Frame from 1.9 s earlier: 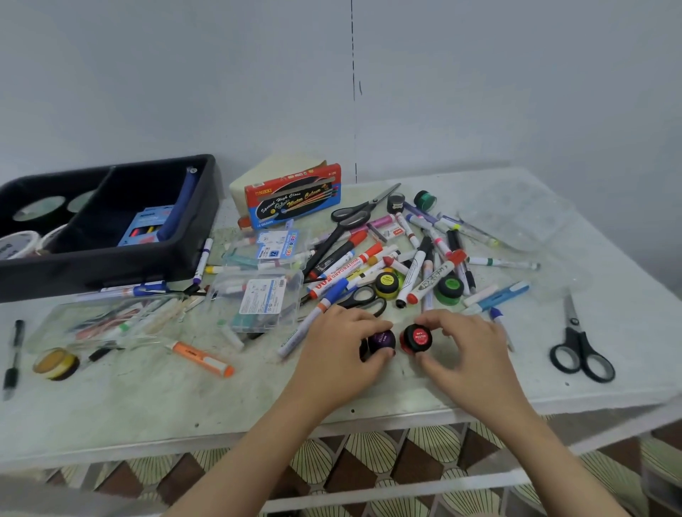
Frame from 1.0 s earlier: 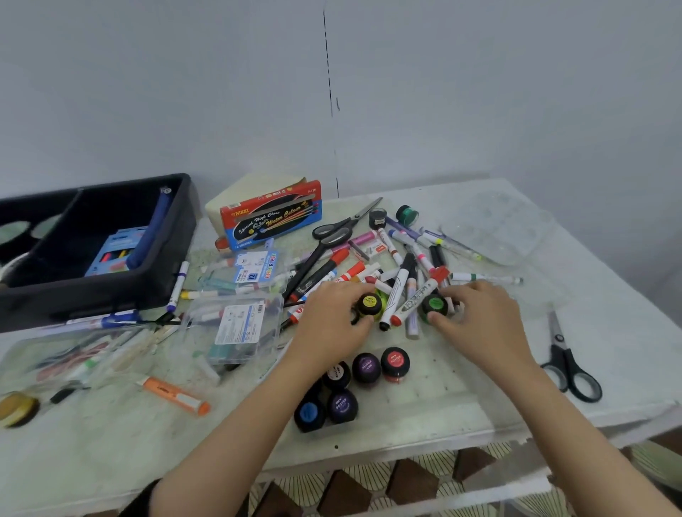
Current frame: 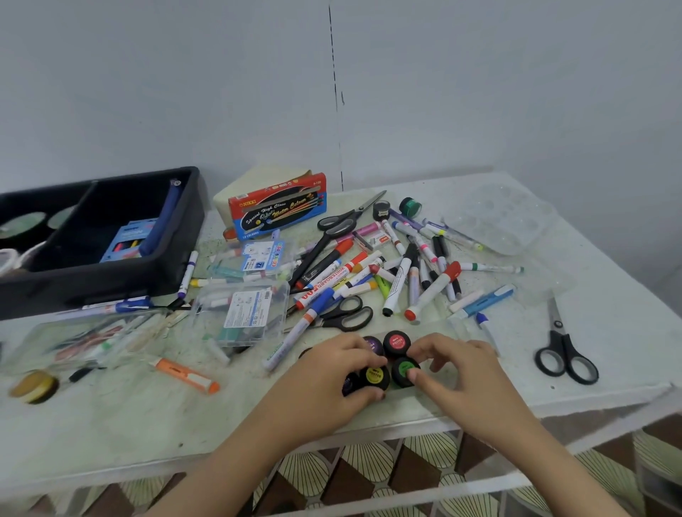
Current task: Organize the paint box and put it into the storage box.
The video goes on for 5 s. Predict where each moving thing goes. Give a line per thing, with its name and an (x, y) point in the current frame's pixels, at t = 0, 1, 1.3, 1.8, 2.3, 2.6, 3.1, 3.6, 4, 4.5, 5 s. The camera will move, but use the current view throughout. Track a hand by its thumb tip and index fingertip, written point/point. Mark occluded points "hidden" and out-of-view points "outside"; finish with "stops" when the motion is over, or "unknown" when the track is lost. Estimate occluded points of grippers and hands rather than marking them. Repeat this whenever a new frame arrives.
teal paint jar: (409, 207) (409, 207) (411, 200) (452, 256) (456, 333) (455, 335) (456, 337) (455, 334) (455, 334) (450, 329) (451, 328)
black paint jar: (380, 211) (380, 211) (381, 206) (382, 208) (426, 322) (429, 332) (429, 338) (426, 337) (427, 341) (429, 337) (422, 338)
left hand: (385, 389)/(392, 358) (360, 216)/(366, 200) (376, 211)/(384, 189) (380, 201)/(382, 205) (428, 336)/(431, 309) (430, 342)/(442, 312) (430, 344)/(434, 321) (430, 346)/(433, 319) (423, 352)/(435, 327) (436, 335)/(440, 309) (379, 337)/(384, 314)
right hand: (408, 376)/(402, 360) (403, 200)/(402, 181) (407, 204)/(409, 188) (447, 266)/(439, 244) (457, 351)/(442, 322) (454, 354)/(441, 324) (458, 359)/(441, 327) (449, 349)/(438, 321) (453, 346)/(442, 320) (446, 337)/(438, 310) (441, 333)/(442, 319)

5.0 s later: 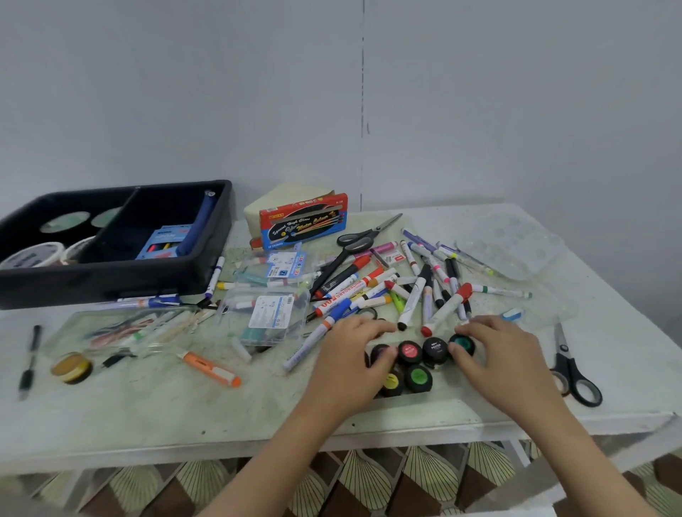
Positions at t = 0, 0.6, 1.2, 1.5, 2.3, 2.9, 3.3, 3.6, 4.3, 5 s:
ochre paint jar: (71, 368) (62, 352) (52, 337) (99, 315) (345, 339) (434, 358) (450, 367) (444, 369) (448, 375) (437, 375)
orange paint jar: (256, 243) (256, 243) (248, 241) (243, 240) (452, 330) (478, 368) (478, 371) (475, 372) (476, 371) (469, 374)
left hand: (396, 344)/(401, 323) (87, 349)/(74, 334) (73, 342)/(73, 325) (103, 309)/(100, 306) (349, 355)/(344, 329) (445, 372)/(446, 338) (460, 380)/(453, 354) (446, 378)/(450, 357) (456, 378)/(449, 361) (443, 384)/(441, 363)
right hand: (452, 347)/(453, 334) (243, 264)/(239, 246) (252, 237)/(251, 237) (234, 241)/(240, 236) (434, 342)/(445, 323) (479, 386)/(461, 358) (474, 373)/(468, 362) (473, 373)/(469, 360) (480, 374)/(469, 357) (464, 380)/(459, 360)

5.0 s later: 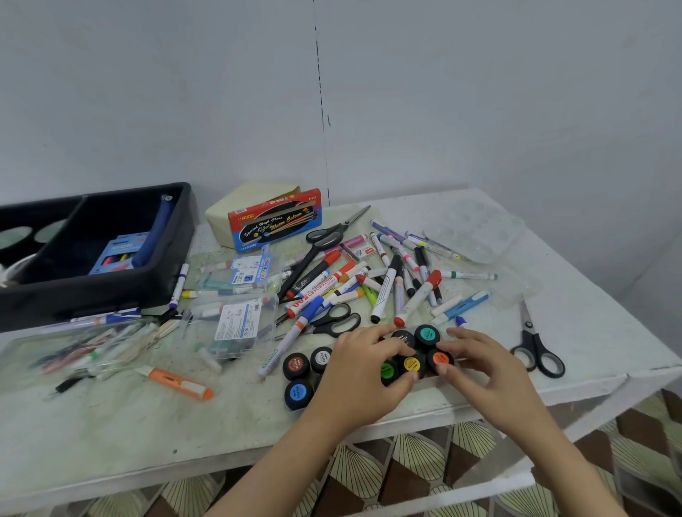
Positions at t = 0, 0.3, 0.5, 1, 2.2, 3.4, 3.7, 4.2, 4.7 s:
clear paint box lid: (80, 351) (80, 351) (80, 351) (69, 357) (350, 345) (365, 363) stops
left hand: (417, 373)/(414, 352) (406, 377)/(407, 344) (309, 340)/(319, 316) (102, 367)/(120, 310) (354, 379)/(355, 285) (331, 411)/(317, 335) (318, 397)/(301, 332) (304, 395)/(286, 339) (321, 417)/(289, 339)
right hand: (436, 367)/(430, 348) (434, 359)/(432, 341) (426, 354)/(420, 333) (418, 345)/(413, 331) (389, 334)/(395, 277) (432, 344)/(427, 308) (431, 344)/(428, 309) (433, 348)/(431, 311) (415, 375)/(431, 310)

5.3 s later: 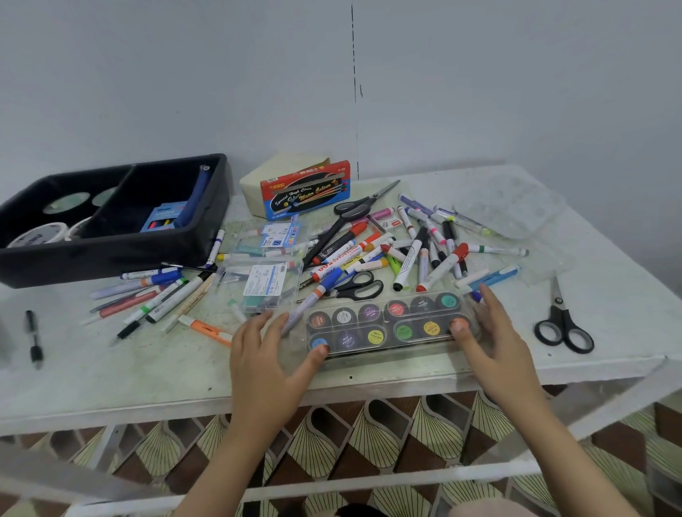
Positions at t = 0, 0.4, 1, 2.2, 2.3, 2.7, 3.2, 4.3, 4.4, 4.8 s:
purple paint jar: (370, 313) (370, 313) (370, 313) (363, 276) (358, 270) (325, 268) (201, 229) (143, 218) stops
red paint jar: (397, 309) (397, 309) (397, 309) (392, 270) (386, 264) (349, 252) (211, 211) (146, 208) stops
yellow paint jar: (375, 337) (375, 337) (375, 337) (373, 302) (369, 297) (345, 286) (224, 236) (158, 213) (158, 214) (156, 220)
green paint jar: (403, 332) (403, 332) (403, 332) (403, 295) (398, 289) (369, 269) (234, 216) (161, 201) (161, 203) (161, 208)
teal paint jar: (449, 302) (449, 302) (449, 302) (444, 259) (438, 253) (390, 224) (224, 177) (151, 187) stops
black paint jar: (423, 305) (423, 305) (423, 305) (418, 264) (412, 258) (369, 237) (215, 192) (146, 196) stops
ochre paint jar: (432, 328) (432, 328) (432, 328) (431, 288) (424, 282) (390, 253) (242, 198) (164, 191) (163, 192) (164, 198)
orange paint jar: (459, 324) hidden hidden (460, 282) (454, 276) (411, 238) (246, 181) (166, 182) (166, 184) (169, 189)
clear paint box lid: (386, 322) (386, 323) (387, 323) (384, 284) (379, 278) (344, 270) (210, 229) (148, 211) stops
clear paint box tray: (387, 329) (387, 329) (387, 329) (384, 291) (380, 286) (349, 277) (218, 237) (152, 215) stops
left hand: (322, 343)/(287, 310) (320, 347)/(293, 312) (316, 346)/(303, 309) (341, 331)/(307, 275) (337, 325)/(300, 269) (288, 286)/(283, 252) (188, 257)/(190, 218) (59, 235)/(88, 210) stops
right hand: (452, 321)/(475, 277) (455, 323)/(502, 275) (455, 320)/(506, 273) (433, 288)/(459, 247) (427, 280)/(449, 242) (388, 251)/(391, 212) (226, 226)/(230, 186) (155, 212)/(153, 190) (153, 215)/(154, 190) (148, 219)/(157, 195)

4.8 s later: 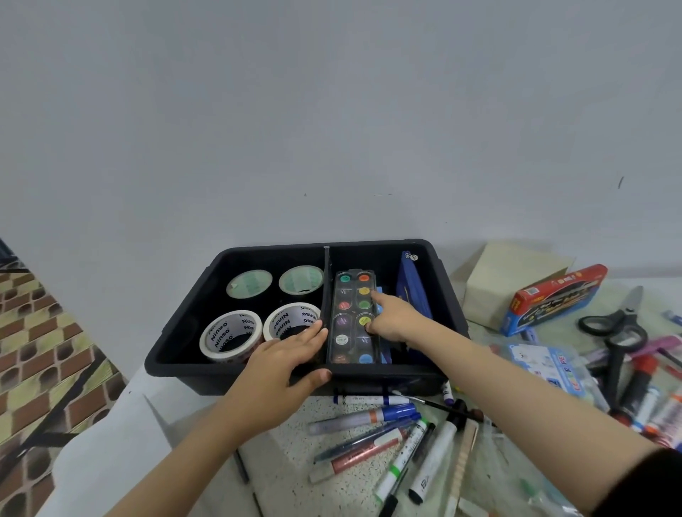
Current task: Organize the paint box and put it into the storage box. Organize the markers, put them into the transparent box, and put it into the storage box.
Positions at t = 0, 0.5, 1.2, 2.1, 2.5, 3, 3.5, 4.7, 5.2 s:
transparent hinged marker box: (538, 405) (538, 405) (548, 412) outside outside outside outside outside outside
left hand: (335, 373)/(330, 324) (344, 360)/(358, 309) (563, 467)/(518, 387) outside outside outside outside outside outside
right hand: (366, 325)/(364, 290) (448, 331)/(434, 301) (617, 426)/(614, 363) outside outside outside outside outside outside

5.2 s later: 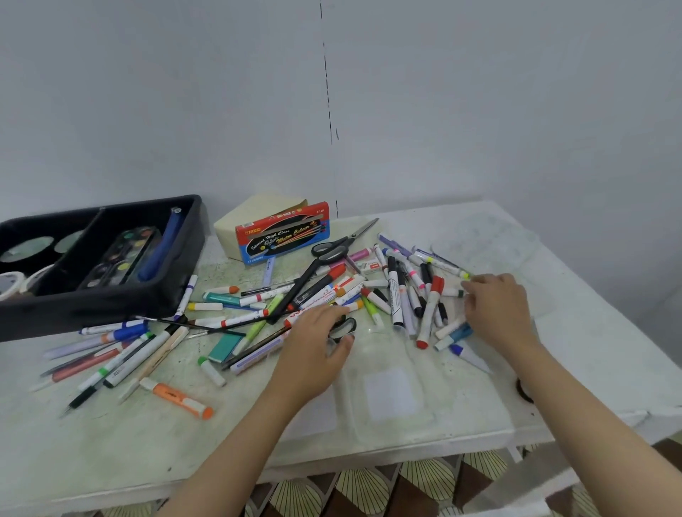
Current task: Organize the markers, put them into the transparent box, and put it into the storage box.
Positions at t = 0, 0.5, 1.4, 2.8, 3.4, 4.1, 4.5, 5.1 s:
white marker with green bands: (453, 292) (489, 273) (465, 304) (423, 374) (415, 385) stops
white marker with pink bands: hidden hidden (388, 272) (404, 381) (404, 384) (405, 385) stops
left hand: (350, 332)/(351, 306) (413, 263)/(417, 268) (387, 278)/(386, 265) (413, 390)/(397, 338) (410, 390)/(396, 340) (413, 386)/(396, 332) (415, 387)/(398, 335) (387, 309)/(390, 301)
right hand: (476, 296)/(466, 288) (487, 272)/(503, 240) (468, 311)/(479, 309) (410, 371)/(401, 321) (404, 375)/(390, 329) (410, 389)/(389, 336) (414, 397)/(391, 337) (460, 273)/(454, 264)

